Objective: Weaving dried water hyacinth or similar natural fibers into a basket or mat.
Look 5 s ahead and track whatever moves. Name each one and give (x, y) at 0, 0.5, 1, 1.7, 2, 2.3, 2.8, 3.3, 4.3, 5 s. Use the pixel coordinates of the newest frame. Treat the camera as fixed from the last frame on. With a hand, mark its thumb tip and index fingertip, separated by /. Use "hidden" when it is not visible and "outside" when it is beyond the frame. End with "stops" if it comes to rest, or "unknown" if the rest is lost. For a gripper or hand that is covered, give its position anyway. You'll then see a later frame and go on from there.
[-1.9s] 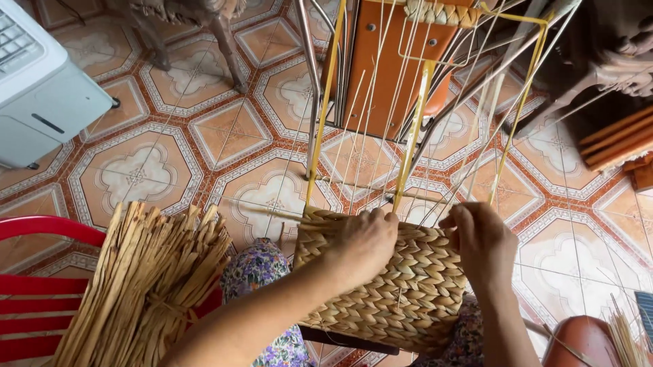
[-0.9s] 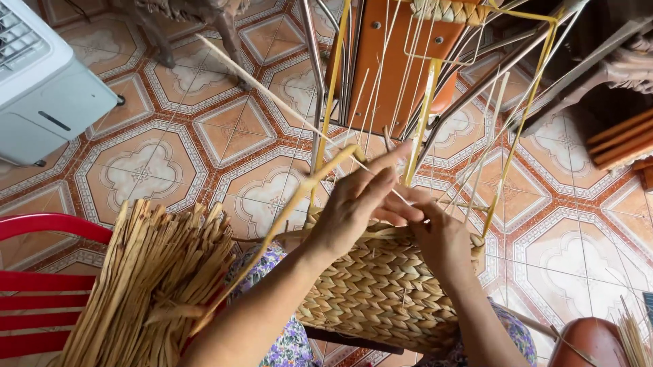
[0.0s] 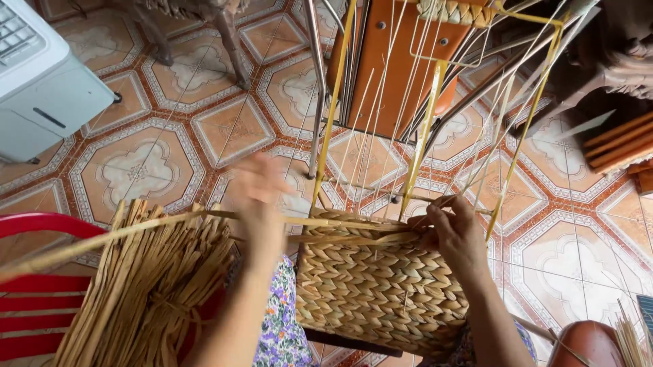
dried water hyacinth strand: (219, 214) (241, 237) (282, 274) (364, 261) (347, 274) (347, 274) (347, 274) (377, 247) (346, 179) (292, 100)
dried water hyacinth strand: (326, 240) (380, 214) (348, 149) (425, 248) (445, 209) (393, 207) (335, 207) (289, 192) (280, 190) (277, 223)
left hand: (270, 170)/(275, 175) (367, 207)/(374, 206) (389, 242)/(390, 231) (394, 208)/(394, 209) (358, 206)/(358, 218) (361, 215)/(353, 240) (281, 184)/(283, 182) (384, 258)/(377, 227) (370, 188)/(382, 200) (364, 239)/(354, 222)
right hand: (433, 208)/(429, 210) (401, 229)/(399, 218) (411, 217)/(414, 211) (412, 227)/(405, 212) (417, 232)/(413, 217) (459, 236)/(451, 225) (495, 235)/(491, 228) (477, 221)/(462, 213) (396, 209)/(394, 205) (383, 210)/(385, 207)

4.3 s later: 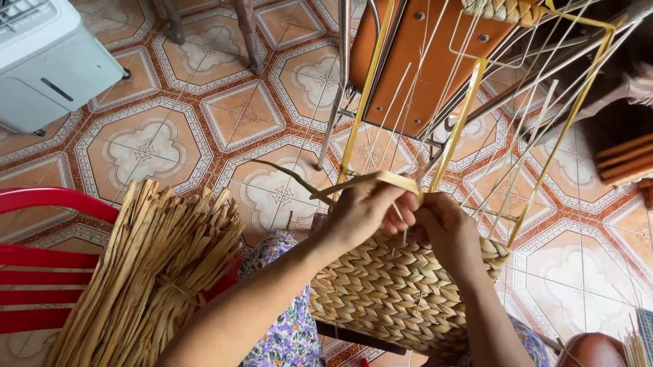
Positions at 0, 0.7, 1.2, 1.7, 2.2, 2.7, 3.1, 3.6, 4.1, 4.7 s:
dried water hyacinth strand: (383, 177) (327, 90) (325, 91) (331, 91) (351, 94) (352, 93) (356, 95) (375, 138) (350, 224) (248, 195)
dried water hyacinth strand: (301, 181) (298, 215) (347, 217) (310, 218) (319, 218) (321, 218) (328, 221) (299, 218) (342, 239) hidden
left hand: (399, 188)/(410, 200) (386, 238)/(377, 221) (332, 222)/(326, 222) (394, 253)/(384, 251) (399, 247)/(392, 247) (408, 250)/(389, 241) (400, 268)/(384, 257) (367, 223)/(374, 208) (318, 201)/(312, 191) (371, 209)/(360, 198)
right hand: (419, 210)/(417, 206) (406, 210)/(409, 207) (410, 206)/(415, 206) (410, 205)/(415, 204) (414, 207)/(420, 207) (415, 208)/(419, 206) (409, 213)/(415, 207) (417, 206)/(419, 199) (416, 212)/(403, 211) (389, 213)/(389, 205)

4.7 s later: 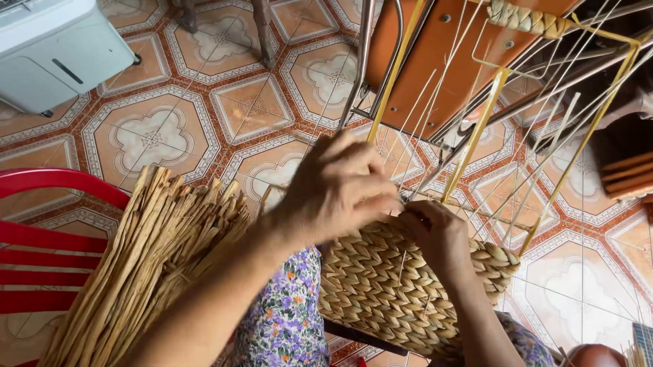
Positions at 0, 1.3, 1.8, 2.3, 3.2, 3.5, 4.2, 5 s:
partly woven basket panel on yellow wire frame: (418, 260) (419, 257) (422, 256) (425, 257) (434, 266) (434, 258) (427, 253) (419, 257)
dried water hyacinth strand: (281, 190) (297, 181) (393, 153) (282, 186) (377, 231) hidden hidden (315, 141)
left hand: (396, 210)/(384, 199) (376, 206)/(393, 192) (410, 192)/(399, 200) (384, 207)/(378, 182) (364, 206)/(356, 196) (363, 224)/(388, 204) (395, 198)/(385, 182) (377, 211)/(375, 178)
right hand: (406, 215)/(407, 207) (397, 225)/(396, 214) (413, 208)/(408, 204) (394, 212)/(391, 203) (414, 209)/(411, 207) (456, 200)/(448, 198) (394, 210)/(391, 203) (389, 213)/(387, 207)

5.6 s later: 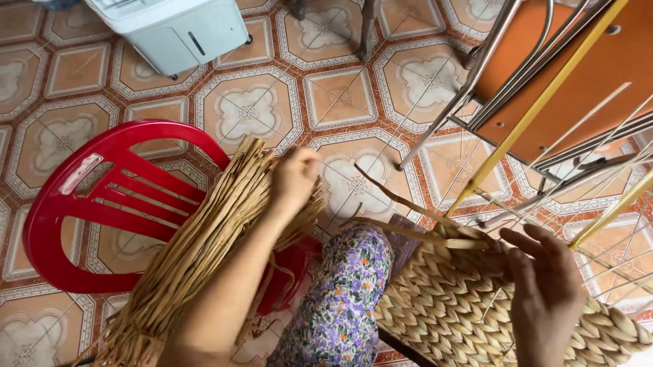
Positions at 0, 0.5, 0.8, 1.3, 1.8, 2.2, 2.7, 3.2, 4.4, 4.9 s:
partly woven basket panel on yellow wire frame: (500, 280) (500, 284) (512, 291) (521, 295) (524, 298) (526, 297) (522, 296) (520, 291) stops
dried water hyacinth strand: (403, 201) (403, 201) (403, 201) (397, 196) (402, 189) (412, 190) (408, 192) (398, 190) hidden hidden
dried water hyacinth strand: (413, 233) (413, 233) (413, 233) (464, 248) (452, 255) hidden hidden hidden hidden hidden
long dried water hyacinth strand: hidden (255, 154) (276, 33) (322, 224) (336, 202) (338, 211) (336, 213) (329, 202) (285, 126) (350, 198)
left hand: (316, 159)/(318, 158) (269, 145)/(270, 145) (264, 41)/(276, 17) (482, 233)/(478, 228) (481, 242)/(475, 236) (491, 252)/(489, 247) (476, 238)/(472, 233) (458, 227)/(466, 219) (468, 216)/(464, 171) (454, 227)/(449, 207)
right hand: (521, 252)/(529, 229) (546, 283)/(538, 275) (534, 278)/(526, 262) (500, 264)/(502, 261) (490, 277)/(495, 275) (491, 277)/(499, 270) (499, 253)/(503, 254) (535, 239)/(528, 236) (469, 225)/(466, 211) (482, 213)/(483, 211)

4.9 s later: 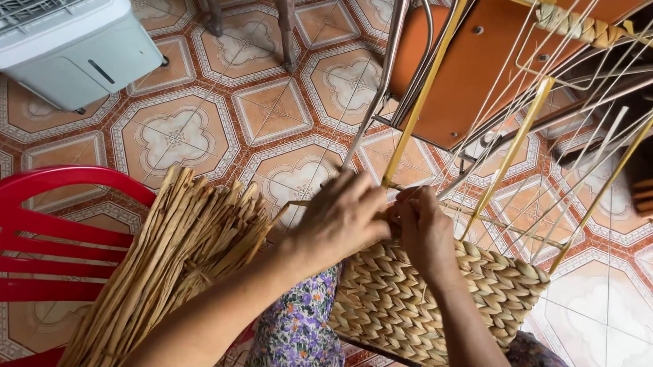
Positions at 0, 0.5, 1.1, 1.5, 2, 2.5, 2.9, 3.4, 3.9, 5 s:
long dried water hyacinth strand: (281, 212) (240, 174) (374, 164) (344, 113) (467, 213) (456, 225) (284, 182) (278, 194) (271, 161) (282, 198)
left hand: (382, 219)/(373, 203) (361, 201)/(359, 194) (362, 193)/(370, 182) (373, 198)/(385, 198) (360, 189)/(363, 191) (357, 165)/(345, 153) (253, 153)/(255, 155) (377, 263)/(350, 208) (355, 212)/(350, 199) (359, 198)/(360, 197)
right hand: (404, 202)/(405, 200) (380, 219)/(378, 205) (387, 234)/(385, 200) (386, 227)/(382, 209) (454, 256)/(445, 243) (456, 258)/(446, 249) (439, 241)/(433, 233) (344, 193)/(351, 191) (339, 175)/(347, 170) (347, 181)/(347, 174)

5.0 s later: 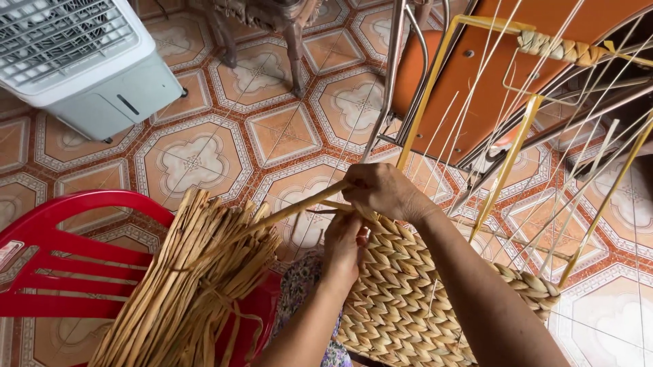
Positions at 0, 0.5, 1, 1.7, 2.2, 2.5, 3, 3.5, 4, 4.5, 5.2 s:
partly woven basket panel on yellow wire frame: (449, 271) (456, 278) (454, 284) (445, 277) (444, 275) (445, 276) (448, 279) (447, 275) (450, 284) (444, 281) (448, 279)
long dried water hyacinth strand: (286, 212) (297, 242) (302, 240) (294, 236) (294, 236) (301, 267) (313, 282) (303, 294) (302, 272) (505, 214) (489, 279)
left hand: (360, 212)/(362, 211) (376, 221)/(391, 225) (390, 226)/(398, 218) (372, 231)/(374, 223) (374, 234)/(374, 223) (380, 235)/(382, 230) (387, 240)/(380, 229) (370, 238)/(380, 235) (380, 223)/(383, 216) (386, 223)/(389, 221) (388, 213)/(394, 214)
right hand: (347, 195)/(347, 189) (405, 233)/(402, 222) (404, 234)/(413, 229) (386, 233)/(399, 226) (391, 244)/(406, 230) (373, 259)/(378, 249) (375, 260)/(372, 248) (454, 319)/(448, 308) (408, 239)/(407, 214) (450, 249)/(461, 211) (387, 265)/(393, 258)

